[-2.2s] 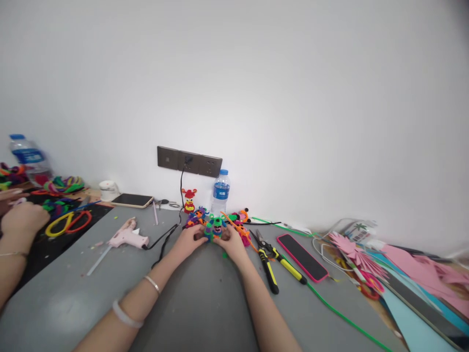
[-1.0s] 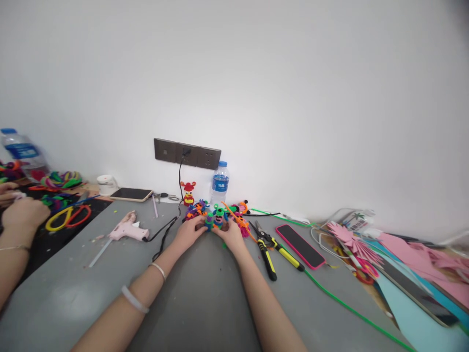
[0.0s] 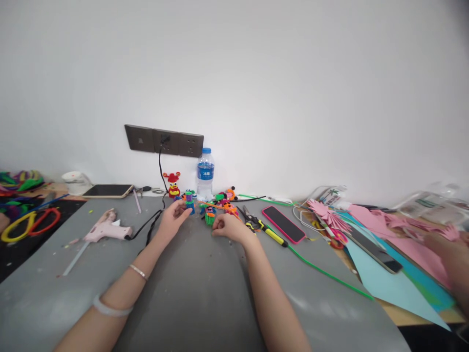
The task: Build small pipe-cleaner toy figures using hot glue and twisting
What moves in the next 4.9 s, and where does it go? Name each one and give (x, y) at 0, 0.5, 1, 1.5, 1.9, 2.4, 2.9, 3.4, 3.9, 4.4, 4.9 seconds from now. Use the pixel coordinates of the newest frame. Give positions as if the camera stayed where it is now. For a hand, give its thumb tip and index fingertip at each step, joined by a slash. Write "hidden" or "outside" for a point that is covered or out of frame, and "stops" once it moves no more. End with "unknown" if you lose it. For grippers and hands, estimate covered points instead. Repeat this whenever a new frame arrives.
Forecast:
green and purple pipe-cleaner figure with blue legs: (189, 201) (190, 203) (197, 210) (205, 216) (205, 215) (204, 214) (199, 211) stops
left hand: (191, 210)/(188, 207) (190, 213)/(187, 208) (194, 217)/(193, 211) (199, 222)/(201, 216) (200, 222)/(201, 217) (199, 221)/(200, 216) (196, 218)/(195, 213) stops
right hand: (214, 236)/(214, 232) (213, 238)/(212, 233) (215, 225)/(212, 223) (220, 206)/(220, 206) (218, 203)/(219, 206) (218, 204)/(219, 200) (220, 203)/(220, 201) (218, 205)/(218, 201) stops

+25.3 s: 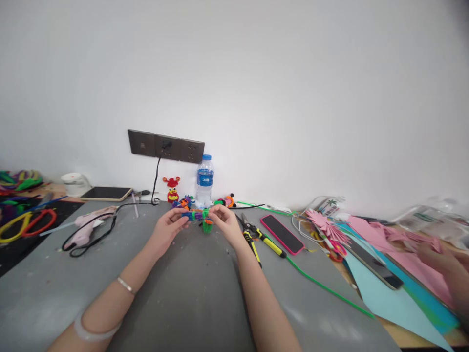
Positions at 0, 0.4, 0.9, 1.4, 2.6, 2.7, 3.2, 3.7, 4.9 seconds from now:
green and purple pipe-cleaner figure with blue legs: (196, 215) (197, 217) (198, 217) (197, 216) (199, 217) (199, 217) (199, 215) (178, 200) (205, 237)
left hand: (188, 217)/(186, 212) (190, 219)/(187, 214) (190, 220)/(187, 214) (190, 219)/(187, 214) (190, 220)/(189, 214) (190, 220)/(188, 214) (190, 218)/(188, 213) (179, 211)/(177, 206) (204, 245)/(202, 239)
right hand: (209, 213)/(210, 215) (209, 215)/(211, 217) (210, 215)/(212, 218) (208, 216)/(211, 219) (211, 215)/(213, 218) (211, 214)/(213, 218) (214, 211)/(216, 214) (230, 202)/(230, 207) (248, 206)/(245, 199)

